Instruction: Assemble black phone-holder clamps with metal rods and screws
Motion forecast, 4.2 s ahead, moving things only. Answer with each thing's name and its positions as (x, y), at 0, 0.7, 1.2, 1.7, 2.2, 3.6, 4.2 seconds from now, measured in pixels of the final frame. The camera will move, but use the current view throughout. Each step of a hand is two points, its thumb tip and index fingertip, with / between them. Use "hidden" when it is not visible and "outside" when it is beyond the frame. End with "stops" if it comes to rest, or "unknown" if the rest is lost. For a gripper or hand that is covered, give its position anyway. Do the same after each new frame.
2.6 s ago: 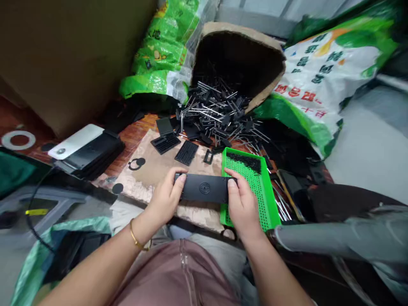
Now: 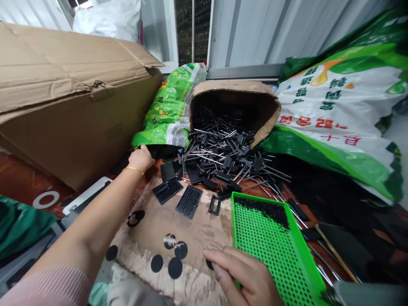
black grooved base plate: hidden (197, 230) (197, 230) (197, 230) (201, 222) outside outside
black clamp jaw with two metal rods: hidden hidden hidden (225, 229) (244, 256) (191, 283) (188, 261)
left hand: (159, 155)/(154, 149) (196, 163)/(193, 160) (185, 163)/(183, 164) (199, 244)/(194, 249) (206, 226)/(201, 211) (168, 260)/(184, 290) (174, 260)/(192, 300)
right hand: (221, 265)/(203, 258) (221, 256)/(202, 247) (219, 256)/(201, 246) (229, 237)/(229, 208) (244, 254)/(243, 229) (192, 278)/(181, 253) (191, 260)/(183, 246)

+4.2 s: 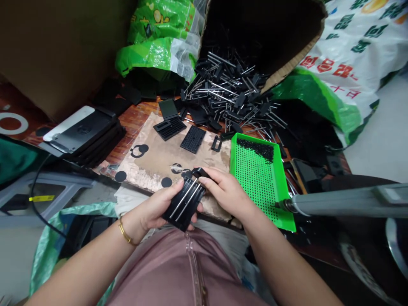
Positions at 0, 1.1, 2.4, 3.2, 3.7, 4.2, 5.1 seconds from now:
black grooved base plate: (184, 203) (187, 208) (183, 208) (185, 203) (195, 177) (171, 184) (151, 176)
black clamp jaw with two metal rods: (196, 178) (196, 183) (190, 181) (190, 177) (169, 179) (165, 205) (151, 200)
black clamp jaw with two metal rods: hidden hidden hidden hidden hidden (231, 106) (210, 166)
left hand: (184, 178)/(200, 200) (204, 195)/(205, 204) (203, 194)/(203, 200) (200, 192)/(202, 193) (143, 155)/(185, 159) (174, 168)/(190, 185) (148, 157)/(171, 163)
right hand: (200, 177)/(191, 169) (200, 182)/(191, 179) (197, 180)/(185, 171) (201, 175)/(190, 165) (204, 169)/(202, 170) (227, 102)/(224, 104) (227, 163)/(208, 160)

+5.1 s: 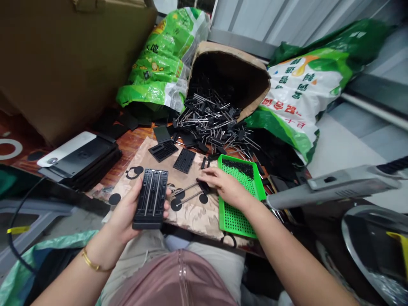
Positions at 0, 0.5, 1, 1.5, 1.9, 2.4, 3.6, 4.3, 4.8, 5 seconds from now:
black grooved base plate: (152, 196) (166, 199) (179, 212) (182, 217) (181, 220) (180, 223) (177, 229) stops
black clamp jaw with two metal rods: (148, 221) (163, 224) (171, 238) (173, 244) (172, 247) (172, 250) (166, 254) stops
black clamp jaw with two metal rods: (201, 185) (200, 187) (202, 186) (197, 188) (196, 191) (192, 196) (186, 196) stops
left hand: (146, 179)/(167, 184) (160, 184)/(184, 195) (174, 191)/(194, 201) (178, 195)/(197, 211) (183, 199)/(198, 212) (196, 206)/(197, 218) (200, 216)/(195, 218) (200, 213)/(195, 215) (193, 201)/(195, 213) (193, 203)/(195, 213)
right hand: (216, 182)/(199, 180) (203, 186)/(203, 180) (203, 187)/(195, 181) (196, 191)/(190, 186) (196, 193)/(190, 190) (193, 196)/(187, 192) (188, 197)/(178, 195) (190, 194)/(178, 186) stops

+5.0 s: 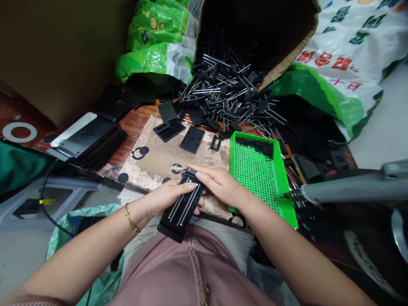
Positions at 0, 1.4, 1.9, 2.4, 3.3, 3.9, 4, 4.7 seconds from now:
black grooved base plate: (182, 205) (189, 181) (189, 182) (186, 186) (166, 193) (178, 189) (180, 189) (168, 190)
black clamp jaw with two metal rods: (172, 229) hidden (161, 176) (164, 183) (159, 185) (155, 186) (160, 187) (162, 186)
black clamp jaw with two metal rods: (192, 175) (203, 181) (204, 184) (208, 187) hidden hidden hidden hidden
black cover plate with round mount: hidden hidden hidden hidden (187, 192) (201, 178) (201, 178) (191, 198)
left hand: (198, 184)/(201, 193) (192, 184)/(200, 173) (188, 190)/(203, 170) (179, 191)/(178, 162) (185, 208)/(184, 173) (170, 196)/(167, 166) (168, 196)/(169, 169) (180, 228)/(173, 182)
right hand: (196, 174)/(185, 166) (279, 126)/(284, 124) (288, 132)/(295, 131) unknown

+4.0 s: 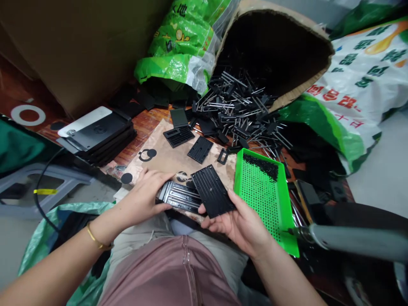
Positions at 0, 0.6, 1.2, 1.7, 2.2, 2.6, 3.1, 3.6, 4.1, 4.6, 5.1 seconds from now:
black grooved base plate: (183, 197) (175, 198) (189, 197) (189, 197) (187, 200) (188, 201) (189, 202) (189, 203) (187, 225) (182, 227) (181, 223)
black clamp jaw with two metal rods: (164, 192) (167, 192) (169, 191) (168, 191) (168, 191) (168, 192) (171, 191) (167, 193) (156, 234) (163, 253) (166, 248)
black clamp jaw with two metal rods: hidden hidden (209, 202) (210, 202) (208, 208) (209, 210) (210, 215) (212, 213) (218, 218) (200, 198) (198, 196)
black cover plate with round mount: (213, 191) (199, 210) (192, 237) (196, 225) (196, 233) (195, 235) (214, 179) stops
left hand: (170, 203)/(176, 176) (183, 241)/(182, 191) (187, 237)/(201, 231) (165, 209)/(171, 180) (171, 204)/(182, 174) (172, 205)/(182, 174) (162, 195)/(160, 177) (176, 203)/(172, 184) (194, 212)/(189, 218) (201, 211)/(204, 218) (201, 206)/(203, 217)
right hand: (224, 188)/(203, 201) (201, 227)/(204, 198) (206, 249)/(197, 214) (210, 240)/(206, 211) (213, 248)/(205, 221) (213, 249)/(207, 223) (210, 200)/(220, 177) (203, 218)/(207, 200) (206, 224)/(201, 201) (207, 199)/(196, 188) (199, 193)/(189, 185)

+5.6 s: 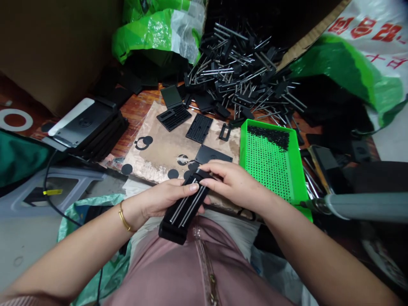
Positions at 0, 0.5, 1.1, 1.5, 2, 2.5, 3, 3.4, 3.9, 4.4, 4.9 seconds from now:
black grooved base plate: (185, 207) (183, 205) (184, 202) (182, 200) (183, 198) (183, 195) (183, 179) (191, 167) (186, 202) (191, 206) (190, 203)
black clamp jaw with two metal rods: (173, 231) (172, 230) (174, 226) (172, 226) (173, 224) (174, 227) (192, 205) (215, 182) (214, 185) (214, 184) (211, 183)
black clamp jaw with two metal rods: (200, 177) (199, 175) (195, 172) (195, 171) (193, 169) (192, 168) (172, 149) (168, 151) (158, 217) (171, 226) (173, 222)
left hand: (200, 186)/(207, 199) (202, 186)/(207, 199) (203, 183)/(205, 193) (203, 185)/(203, 189) (205, 183)/(203, 187) (204, 185)/(203, 188) (170, 152)/(188, 151) (149, 151)/(185, 143) (183, 188)/(199, 194) (203, 192)/(211, 205) (212, 191)/(211, 203)
right hand: (202, 179)/(195, 176) (201, 178)/(194, 175) (196, 174)/(187, 165) (200, 168)/(187, 163) (197, 169)/(184, 163) (197, 168)/(184, 162) (212, 177)/(212, 160) (211, 178)/(204, 180) (213, 186)/(218, 196) (214, 184)/(206, 179) (212, 183)/(205, 181)

